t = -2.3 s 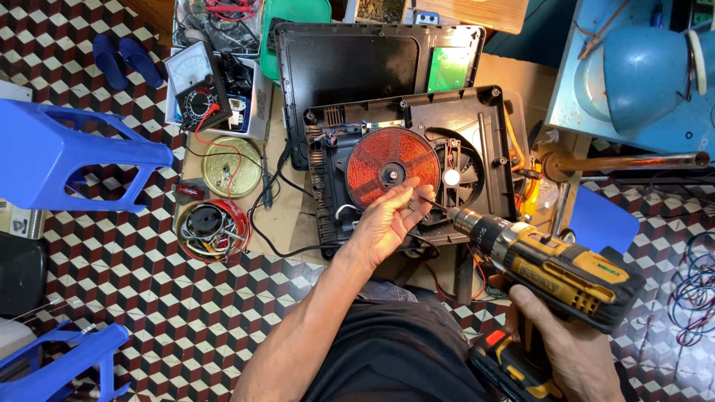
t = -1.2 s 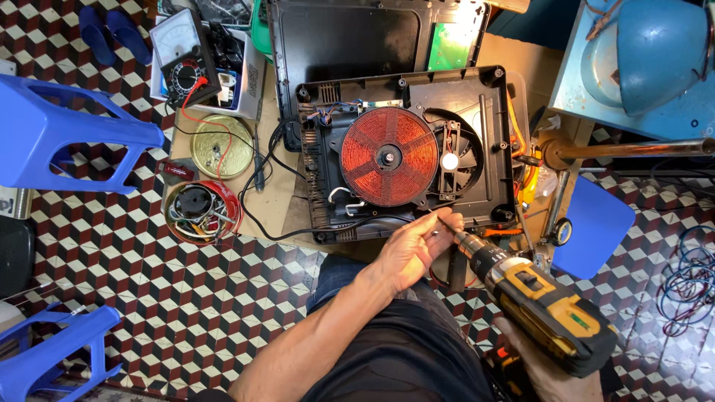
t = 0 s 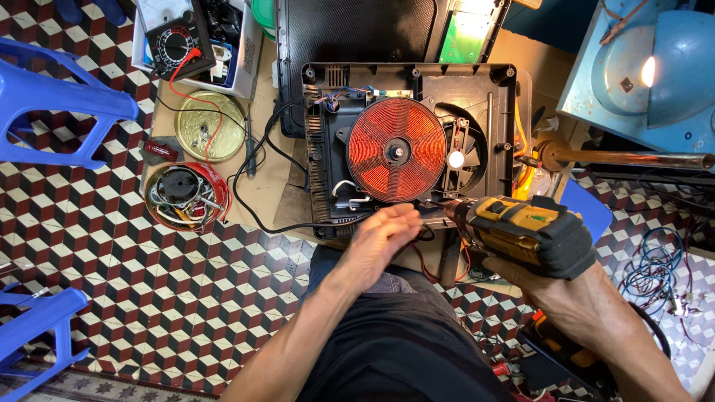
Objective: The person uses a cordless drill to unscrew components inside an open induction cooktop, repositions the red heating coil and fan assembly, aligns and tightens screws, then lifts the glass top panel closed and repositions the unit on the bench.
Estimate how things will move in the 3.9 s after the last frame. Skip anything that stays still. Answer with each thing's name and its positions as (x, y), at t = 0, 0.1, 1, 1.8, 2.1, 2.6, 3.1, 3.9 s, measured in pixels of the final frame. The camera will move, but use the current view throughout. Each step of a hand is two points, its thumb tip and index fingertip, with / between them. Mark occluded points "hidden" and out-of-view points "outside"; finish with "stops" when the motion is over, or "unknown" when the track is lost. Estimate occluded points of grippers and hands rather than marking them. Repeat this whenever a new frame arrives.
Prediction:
yellow and black cordless drill: (523, 240) (522, 239) (530, 231) (489, 222) (484, 213) (518, 215) (504, 228) (411, 233)
black cooktop base with copper coil and fan: (410, 151) (410, 151) (410, 151) (409, 144) (408, 139) stops
left hand: (402, 220)/(410, 208) (386, 212)/(395, 204) (413, 226)/(420, 232) (393, 221)/(398, 234) (390, 217)/(394, 232) (380, 227)/(382, 235) (313, 170)/(318, 150) (265, 120)/(282, 114)
right hand: (525, 281)/(485, 248) (525, 280)/(483, 247) (502, 271)/(483, 248) (469, 253)/(460, 219) (454, 252)/(450, 213) (499, 249)/(480, 216) (472, 249)/(480, 214) (368, 247)/(385, 216)

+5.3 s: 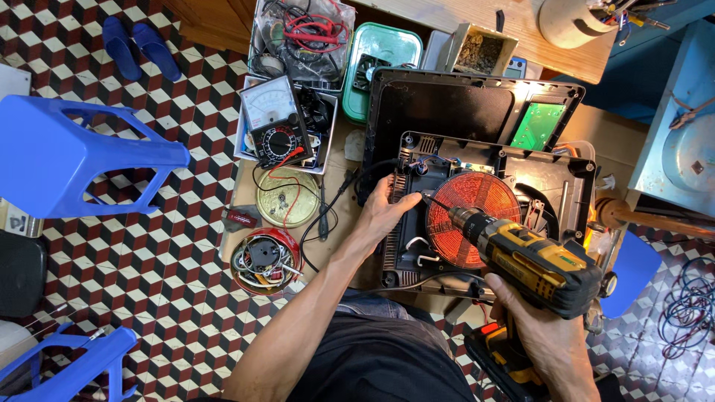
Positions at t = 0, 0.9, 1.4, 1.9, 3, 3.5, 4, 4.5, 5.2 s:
yellow and black cordless drill: (533, 270) (507, 222) (498, 226) (676, 379) (620, 291) (602, 295) (574, 273) (582, 294) (582, 294)
black cooktop base with copper coil and fan: (487, 217) (489, 220) (488, 221) (487, 234) (495, 214) (483, 207) (478, 200) (484, 212) (483, 211)
left hand: (415, 198)/(400, 179) (418, 197)/(401, 186) (424, 195)/(407, 181) (423, 210)/(414, 200) (423, 243)/(416, 228) (406, 229)/(399, 218) (405, 245)/(394, 225) (413, 247)/(407, 243) (418, 255)/(413, 236)
right hand: (492, 279)/(495, 270) (475, 248)/(476, 225) (468, 259)/(483, 205) (611, 371)/(645, 337) (633, 276)/(607, 260) (604, 282)/(587, 270) (563, 264)/(556, 259) (578, 288)/(590, 276) (504, 285)/(506, 276)

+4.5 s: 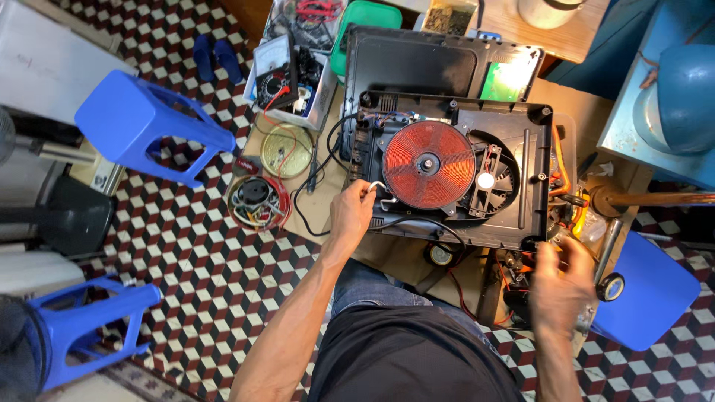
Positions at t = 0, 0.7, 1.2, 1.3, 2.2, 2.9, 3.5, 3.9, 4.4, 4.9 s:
left hand: (373, 191)/(369, 189) (377, 200)/(378, 186) (337, 130)/(335, 125) (349, 110)/(349, 105) (360, 129)/(358, 134) (362, 126)/(356, 130) (373, 126)/(371, 133) (376, 129)/(375, 128) (386, 130)/(383, 131) (381, 134)/(380, 138)
right hand: (542, 250)/(560, 242) (457, 236)/(462, 229) (462, 243)/(466, 233) (462, 243)/(466, 233) (462, 236)/(467, 227) (459, 235)/(463, 225) (460, 242)/(466, 230) (462, 240)/(468, 230) (462, 241)/(469, 231) (463, 248)/(473, 243)

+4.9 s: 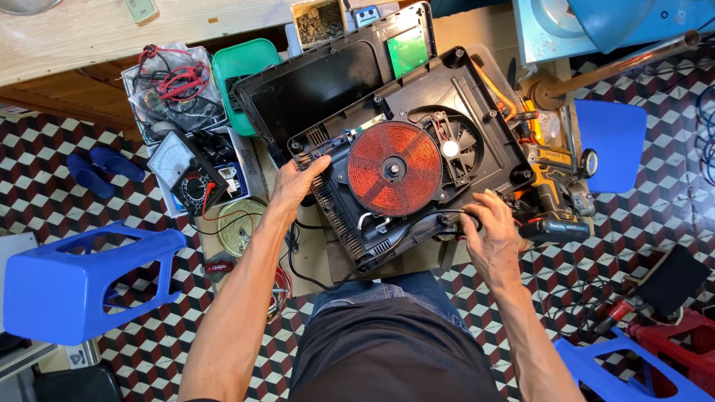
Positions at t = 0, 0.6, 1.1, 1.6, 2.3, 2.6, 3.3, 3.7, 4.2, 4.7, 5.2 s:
black cooktop base with copper coil and fan: (411, 160) (414, 164) (413, 161) (421, 156) (420, 152) (421, 152) (416, 171) (417, 179) (417, 179) (418, 172) (420, 170)
black glass cooktop top panel: (335, 85) (335, 85) (335, 85) (335, 85) (335, 85) (335, 85) (341, 88) (352, 71) (350, 25) outside (330, 4)
left hand: (326, 160)/(325, 161) (333, 169)/(305, 160) (371, 227)/(303, 176) (364, 227)/(302, 174) (368, 213)/(322, 164) (275, 118)/(267, 102) (315, 76)/(292, 70) (312, 64)/(285, 67) (284, 56)/(254, 64) outside/(138, 17) (230, 44)/(201, 63)
right hand: (462, 218)/(468, 209) (465, 218)/(462, 232) (456, 214)/(453, 218) (458, 212)/(461, 221) (458, 207)/(460, 217) (466, 200)/(463, 208) (459, 217)/(454, 220) (457, 228)/(451, 232) (455, 228)/(450, 230) (461, 214)/(456, 219) (464, 182)/(457, 184)

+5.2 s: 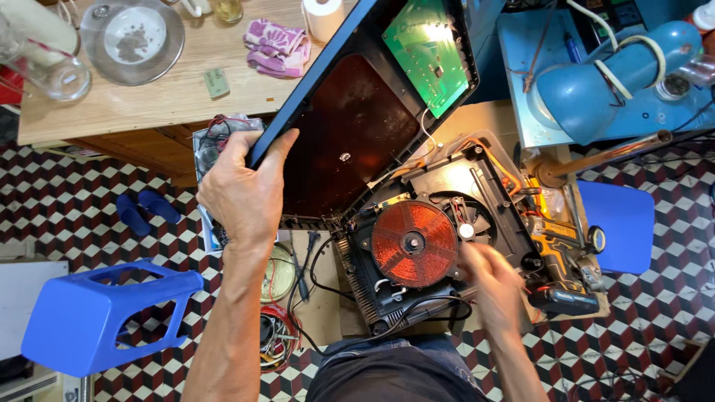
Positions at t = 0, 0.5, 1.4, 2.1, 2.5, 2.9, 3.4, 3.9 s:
black glass cooktop top panel: (366, 114) (359, 117) (366, 96) (353, 102) (358, 119) (361, 134) (356, 139) (356, 142)
left hand: (292, 134)/(268, 145) (291, 143)/(268, 156) (307, 123)/(281, 131) (302, 134)/(279, 140) (310, 147)/(286, 151) (321, 161)/(298, 163) stops
right hand: (472, 251)/(467, 252) (380, 179)/(379, 185) (426, 172)/(423, 170) (424, 180)/(421, 177) (416, 193)/(406, 188) (415, 194)/(404, 190) (411, 193)/(404, 191) (414, 195)/(409, 194)

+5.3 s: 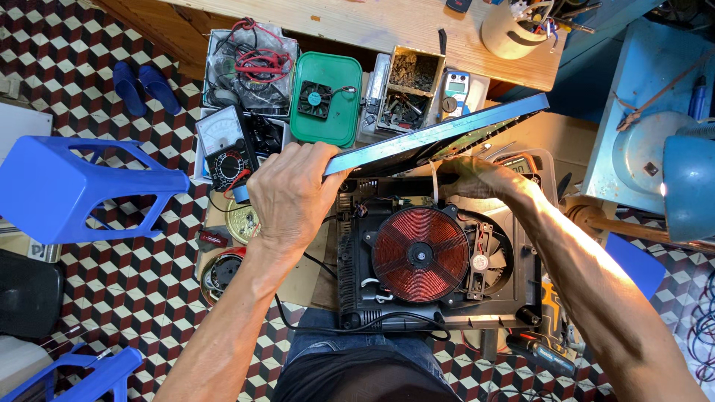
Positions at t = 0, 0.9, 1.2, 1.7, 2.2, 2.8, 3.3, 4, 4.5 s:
black cooktop base with copper coil and fan: (439, 255) (439, 255) (439, 255) (439, 255) (433, 255) (440, 243) (446, 240) stops
black glass cooktop top panel: (408, 151) (415, 195) (417, 231) (419, 266) (431, 247) (445, 239) (447, 236) stops
left hand: (350, 169)/(333, 159) (346, 224)/(344, 204) (349, 278)/(357, 272) (310, 260)/(276, 209) (326, 236)/(307, 228) (358, 234)/(337, 222) (360, 249)/(336, 234) (356, 251)/(334, 236) (360, 258)/(334, 243)
right hand: (431, 191)/(429, 178) (582, 176)/(531, 179) (549, 209)/(535, 206) (537, 287)/(534, 238) (531, 252)/(531, 222) (532, 217)/(533, 214) (526, 207)/(550, 201) (529, 204)/(548, 189) (524, 202)/(547, 188)

